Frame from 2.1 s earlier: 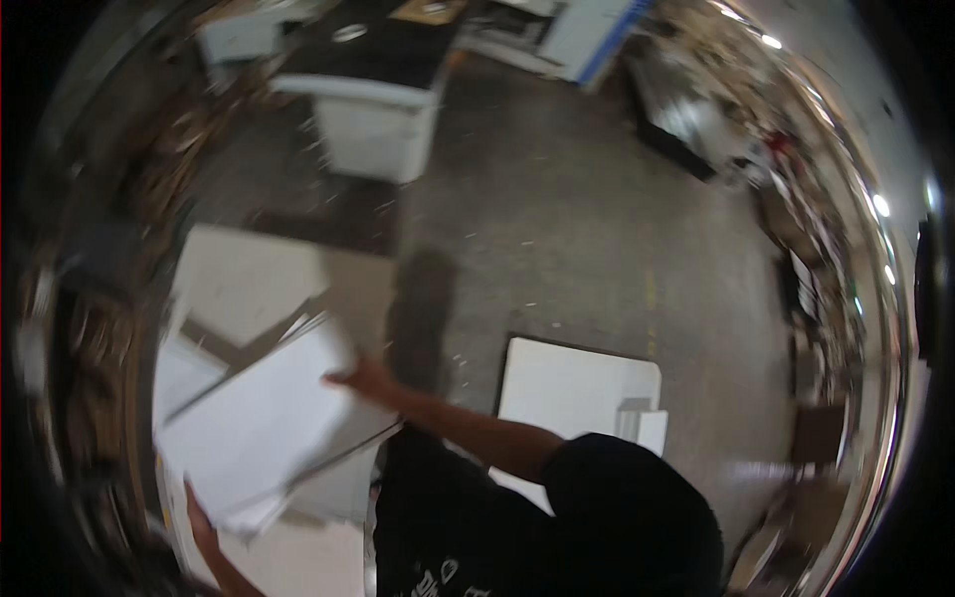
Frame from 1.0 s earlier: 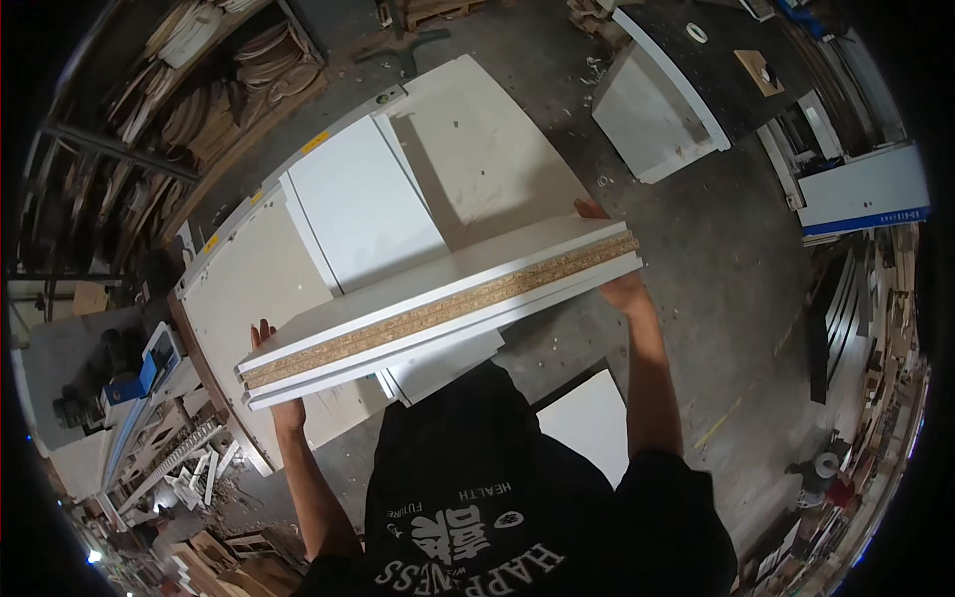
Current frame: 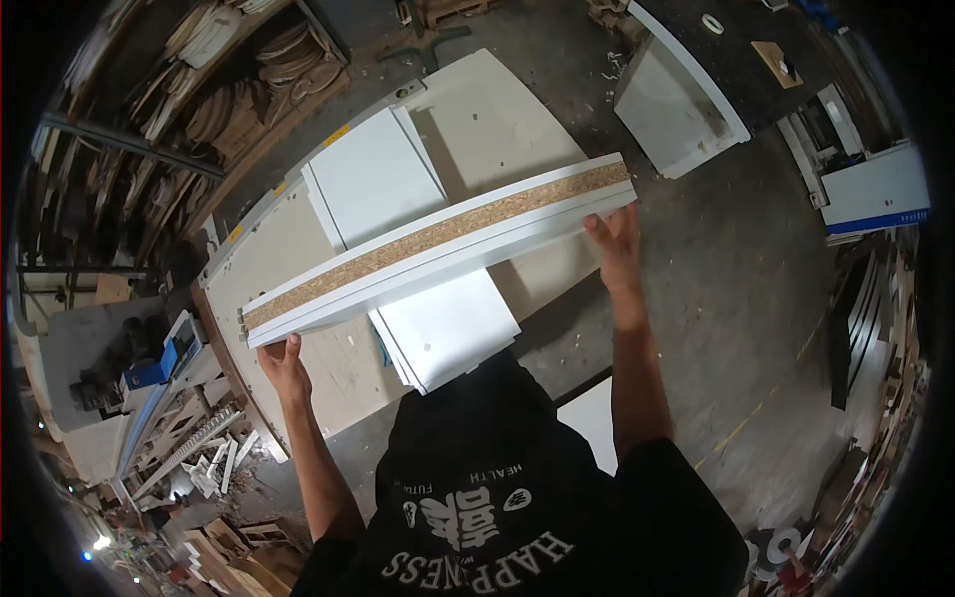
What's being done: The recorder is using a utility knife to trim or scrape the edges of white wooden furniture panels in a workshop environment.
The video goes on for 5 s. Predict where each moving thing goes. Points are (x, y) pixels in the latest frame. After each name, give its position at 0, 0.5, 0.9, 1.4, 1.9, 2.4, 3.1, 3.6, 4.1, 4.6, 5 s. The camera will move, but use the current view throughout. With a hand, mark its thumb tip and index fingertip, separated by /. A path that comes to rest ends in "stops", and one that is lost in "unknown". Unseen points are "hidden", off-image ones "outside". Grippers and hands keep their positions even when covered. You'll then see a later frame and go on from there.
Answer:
stack of white panels with chipboard edges: (440, 251) (439, 251) (431, 253) (397, 260) (340, 286) (340, 285) (371, 273) (375, 266) (380, 264) (377, 270) (373, 270)
blue utility knife: (384, 352) (384, 352) (384, 352) (384, 352) (376, 318) (390, 313) (243, 314) (226, 287) (253, 378) (234, 343) (234, 349)
left hand: (293, 336)/(271, 317) (294, 335)/(277, 317) (312, 328)/(289, 303) (321, 326)/(284, 284) (393, 320)/(380, 322) (402, 322)/(387, 315) (239, 297)/(260, 273) (251, 299)/(248, 299) (279, 377)/(255, 346) (257, 342)/(244, 311) (248, 353)/(241, 324)
right hand: (585, 216)/(605, 171) (595, 213)/(605, 179) (633, 206)/(639, 190) (378, 310)/(358, 187) (340, 308)/(325, 248) (347, 298)/(325, 238) (339, 309)/(323, 255) stops

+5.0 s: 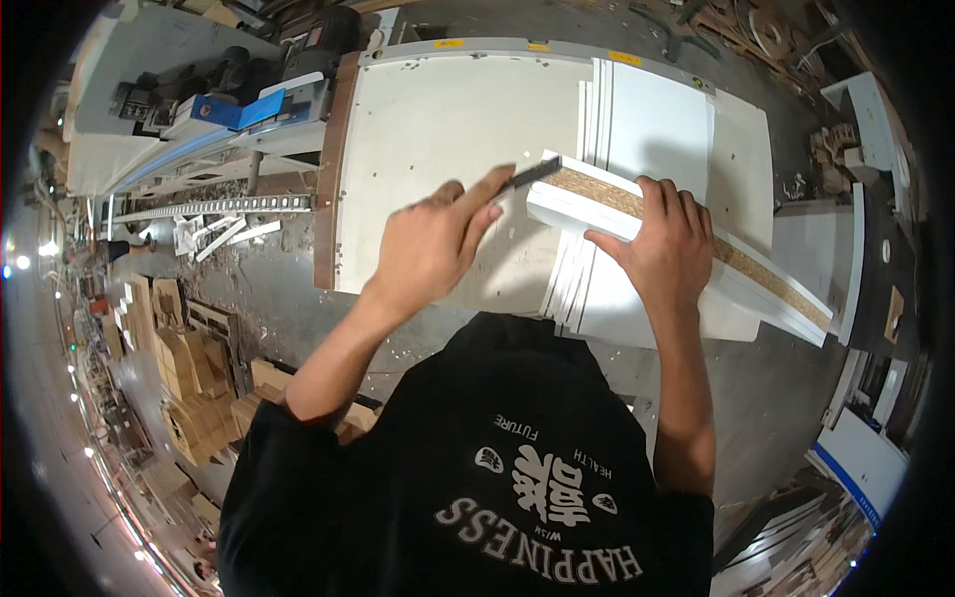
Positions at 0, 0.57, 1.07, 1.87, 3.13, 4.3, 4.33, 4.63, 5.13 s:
stack of white panels with chipboard edges: (683, 248) (683, 247) (694, 253) (656, 278) (687, 251) (679, 239) (677, 237) (677, 243) (678, 245)
blue utility knife: (500, 188) (489, 151) hidden hidden hidden (493, 210) (493, 210) (501, 229) (464, 200)
left hand: (497, 203)/(504, 163) (494, 165)/(496, 142) (525, 222)/(527, 169) (484, 217)/(461, 174) (455, 188)/(493, 139) (505, 220)/(483, 166) (495, 214)/(474, 169) (497, 241)/(494, 219) (461, 176)/(481, 163)
right hand: (603, 235)/(644, 187) (602, 234)/(643, 184) (612, 247)/(661, 189) (775, 304)/(759, 302) (777, 277)/(765, 260) (595, 240)/(633, 170) (597, 240)/(631, 175) (600, 236)/(635, 183) (602, 236)/(633, 184)

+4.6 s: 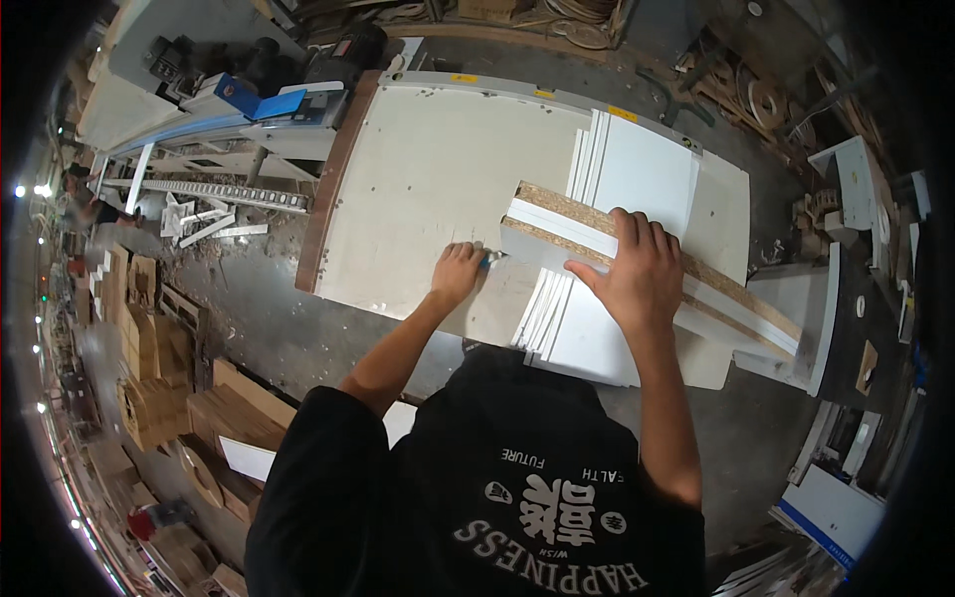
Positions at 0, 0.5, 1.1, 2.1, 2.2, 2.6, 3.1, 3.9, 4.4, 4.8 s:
blue utility knife: (485, 261) (458, 214) (493, 207) (496, 190) (494, 190) (514, 181) (468, 219) (481, 228) (487, 210) (479, 213)
left hand: (479, 272)/(479, 251) (460, 191)/(479, 186) (491, 190)/(495, 189) (506, 141)/(523, 187) (507, 143)/(519, 191) (523, 152)/(512, 185) (465, 182)/(495, 202) (479, 252)/(491, 214) (480, 233)/(492, 196) (474, 237)/(486, 200)

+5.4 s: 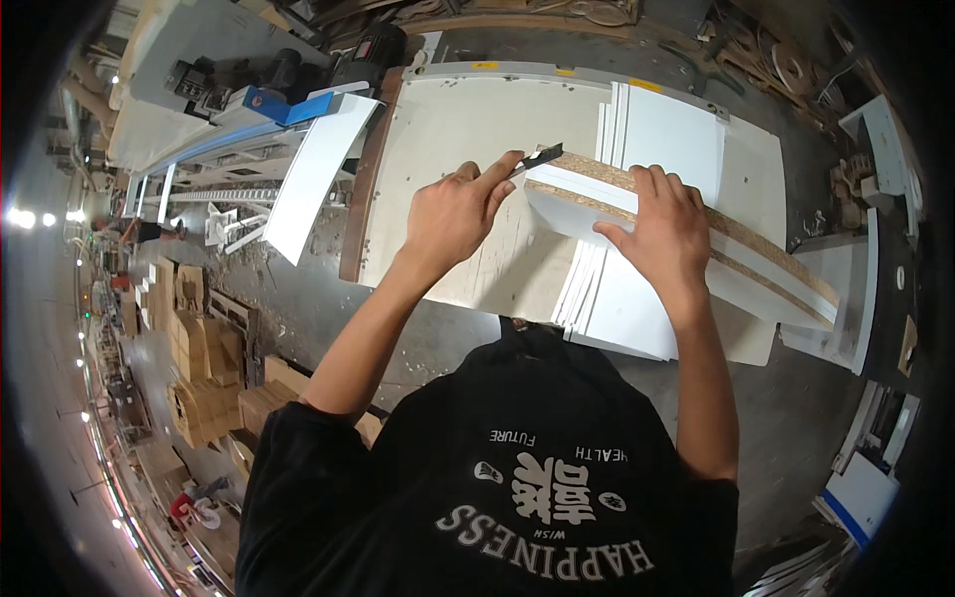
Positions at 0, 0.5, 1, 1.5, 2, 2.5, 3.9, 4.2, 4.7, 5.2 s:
stack of white panels with chipboard edges: (686, 239) (680, 238) (682, 238) (666, 229) (672, 235) (712, 249) (507, 508) (507, 581) (490, 595) (481, 568)
blue utility knife: (515, 169) (514, 163) (505, 147) (505, 225) (518, 245) stops
left hand: (511, 185)/(516, 156) (511, 179)/(513, 152) (516, 151)/(523, 131) (484, 229)/(535, 234) (563, 220)/(535, 140) (538, 216)/(537, 171) (478, 537)/(493, 522) (539, 595)/(551, 579) outside/(560, 584) (542, 569)/(547, 559)
right hand: (612, 226)/(638, 175) (612, 224)/(639, 175) (612, 228)/(641, 178) (613, 228)/(647, 180) (615, 224)/(650, 179) (790, 342)/(833, 343) (527, 336)/(529, 324) (416, 490)/(432, 474) (413, 554)/(425, 541) (437, 547)/(440, 534)

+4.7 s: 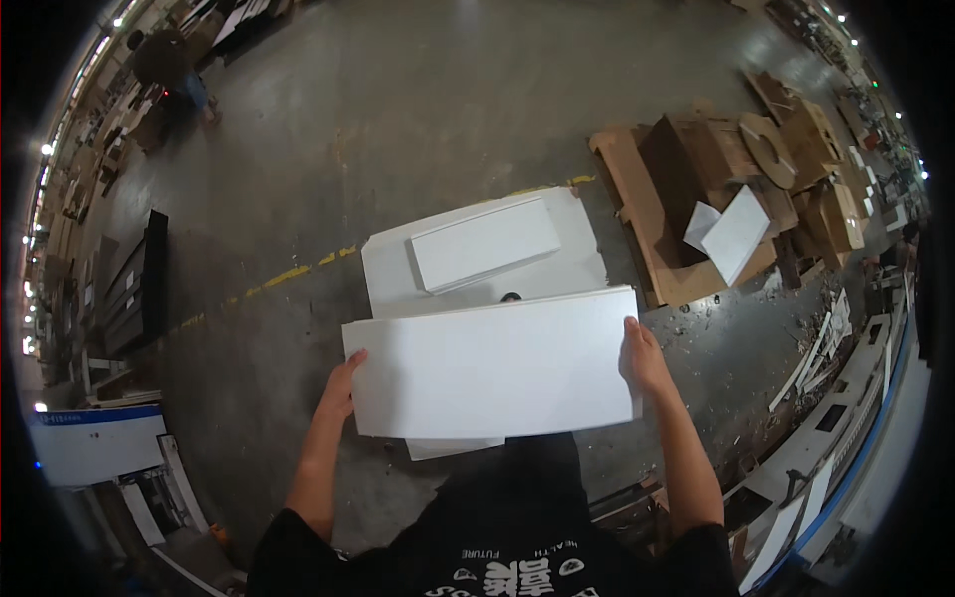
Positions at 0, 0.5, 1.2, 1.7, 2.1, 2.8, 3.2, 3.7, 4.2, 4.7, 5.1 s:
stack of white panels with chipboard edges: (492, 367) (466, 213) (497, 218) (510, 239) stops
left hand: (362, 349)/(375, 355) (382, 261)/(385, 273) (402, 265)/(404, 280) (400, 309)/(394, 306) (503, 368)/(498, 365) (658, 548)/(658, 539) outside outside outside outside outside
right hand: (629, 322)/(616, 340) (533, 209)/(536, 219) (531, 225)/(551, 230) (545, 344)/(555, 347) (541, 507)/(530, 505) outside outside outside outside outside outside

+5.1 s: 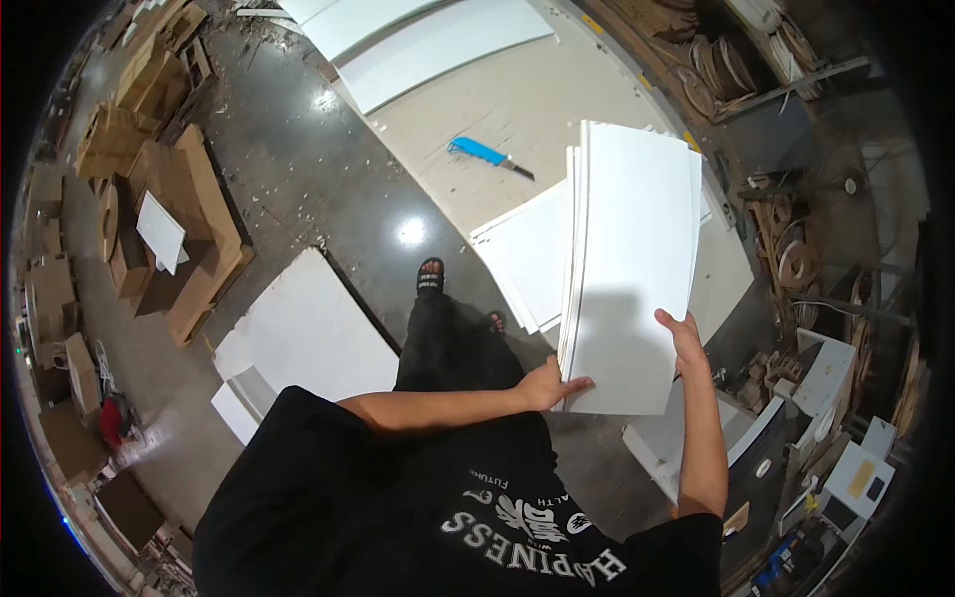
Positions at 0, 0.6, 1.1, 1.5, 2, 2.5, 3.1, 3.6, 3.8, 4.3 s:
blue utility knife: (489, 155) (489, 155) (489, 155) (489, 155) (489, 155) (489, 155) (489, 155) (469, 171) (426, 142) (568, 78)
stack of white-edged panels: (630, 266) (600, 236) (620, 229) (640, 238) (655, 244) (653, 246) (658, 231) (644, 223) stops
left hand: (588, 380)/(553, 369) (513, 188)/(509, 95) (534, 176)/(555, 118) (557, 160)/(557, 96) (539, 133)/(542, 81) (530, 129)/(542, 81) (537, 145)/(553, 85) (452, 186)/(458, 167) (436, 137)/(439, 142) (567, 68)/(564, 95)
right hand: (655, 312)/(659, 301) (657, 320)/(686, 274) (670, 327)/(718, 286) (705, 356)/(758, 355) (701, 350)/(728, 342) (696, 354)/(719, 342) (567, 182)/(661, 135) (579, 180)/(632, 150) (577, 181)/(629, 150) (576, 181)/(623, 148)

